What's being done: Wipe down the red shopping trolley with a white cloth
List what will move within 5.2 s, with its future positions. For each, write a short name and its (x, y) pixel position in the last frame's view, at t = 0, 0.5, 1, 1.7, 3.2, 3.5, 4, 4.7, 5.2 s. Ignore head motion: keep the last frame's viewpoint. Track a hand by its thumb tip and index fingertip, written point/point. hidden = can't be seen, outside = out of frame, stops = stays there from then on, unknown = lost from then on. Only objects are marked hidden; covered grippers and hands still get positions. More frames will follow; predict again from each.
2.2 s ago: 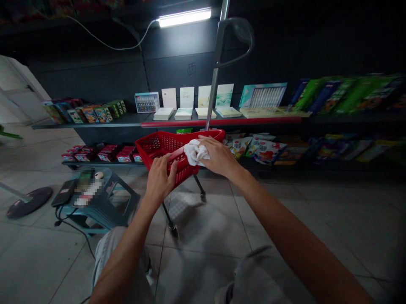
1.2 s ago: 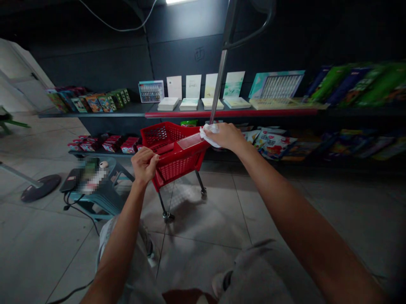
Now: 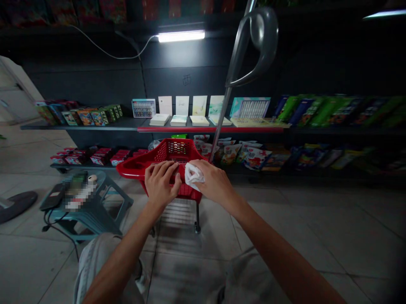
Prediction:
red shopping trolley: (173, 169) (174, 169) (166, 170) (173, 165) (172, 170) (175, 167) (176, 163) (182, 165) (182, 166)
white cloth: (193, 175) (222, 101) (183, 154) (163, 167) (221, 169) (210, 175) (150, 188) (170, 186) (168, 187)
left hand: (178, 174)/(180, 164) (160, 168)/(167, 166) (138, 159)/(146, 158) (140, 158)/(139, 169) (141, 167)/(137, 168) (146, 164)/(143, 166) (153, 164)/(150, 166) (157, 163)/(152, 166) (153, 161)/(149, 166)
right hand: (193, 178)/(188, 165) (235, 97)/(227, 88) (175, 154)/(177, 150) (160, 170)/(160, 167) (220, 171)/(225, 171) (209, 174)/(212, 173) (156, 191)/(150, 188) (174, 184)/(168, 182) (173, 191)/(167, 185)

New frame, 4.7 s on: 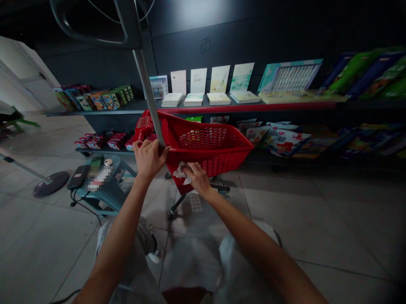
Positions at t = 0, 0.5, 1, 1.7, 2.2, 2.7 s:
white cloth: (182, 172) (180, 173) (218, 160) (194, 169) (220, 161) hidden
left hand: (167, 147)/(162, 151) (163, 145)/(159, 150) (164, 144)/(159, 149) (166, 143)/(161, 148) (164, 141)/(158, 146) (164, 140)/(158, 145)
right hand: (186, 171)/(180, 169) (186, 178)/(179, 171) (222, 162)/(218, 154) (193, 170)/(194, 166) (225, 163)/(224, 158) unknown

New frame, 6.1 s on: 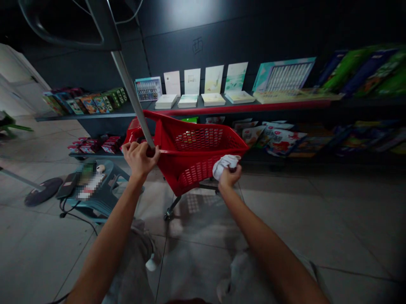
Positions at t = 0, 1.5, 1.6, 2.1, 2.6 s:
red shopping trolley: (190, 152) (169, 152) (164, 153) (165, 155) (167, 156)
white cloth: (225, 165) (204, 172) (199, 176) (212, 157) (225, 153)
left hand: (157, 149)/(150, 154) (192, 171)/(193, 167) (190, 170)/(187, 173) (185, 171)/(179, 177) (188, 173)/(180, 176)
right hand: (226, 166)/(233, 161) (211, 175)/(208, 172) (207, 178)/(204, 175) (217, 158)/(213, 151) (222, 160)/(220, 158)

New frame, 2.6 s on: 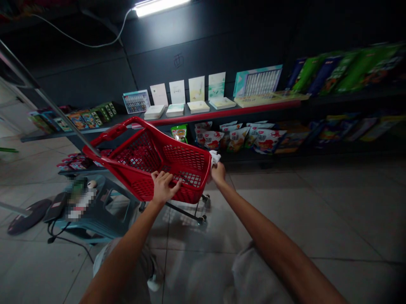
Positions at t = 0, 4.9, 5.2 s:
white cloth: (214, 157) (211, 204) (213, 217)
left hand: (180, 180)/(172, 184) (194, 182)/(186, 181) (194, 180)/(187, 180)
right hand: (212, 164)/(210, 163) (209, 197)/(211, 200) (203, 201)/(208, 203)

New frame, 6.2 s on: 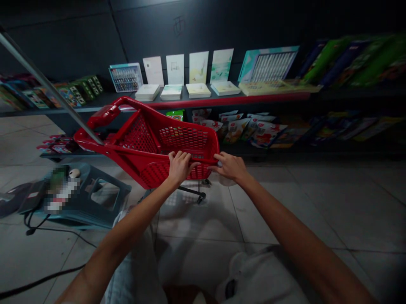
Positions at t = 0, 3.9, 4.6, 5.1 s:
red shopping trolley: (159, 148) (168, 138) stops
white cloth: (223, 176) hidden (228, 148) (183, 169)
left hand: (196, 161)/(191, 161) (187, 149)/(185, 146) stops

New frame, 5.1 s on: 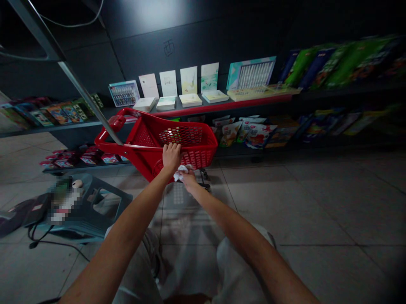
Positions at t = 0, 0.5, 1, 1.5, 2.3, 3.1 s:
red shopping trolley: (165, 145) (162, 147) (162, 150) (165, 153) (167, 164) (168, 164)
white cloth: (181, 173) (201, 154) (209, 157) (214, 170) (216, 182) (196, 201)
left hand: (184, 152)/(181, 150) (183, 154)/(180, 152) (180, 157)/(177, 155) (175, 160)/(172, 164) (162, 169)/(157, 176) (149, 163)/(140, 150)
right hand: (179, 168)/(184, 168) (205, 153)/(206, 145) (208, 149)/(207, 150) (208, 163)/(210, 164) (208, 174)/(211, 176) (191, 188)/(197, 187)

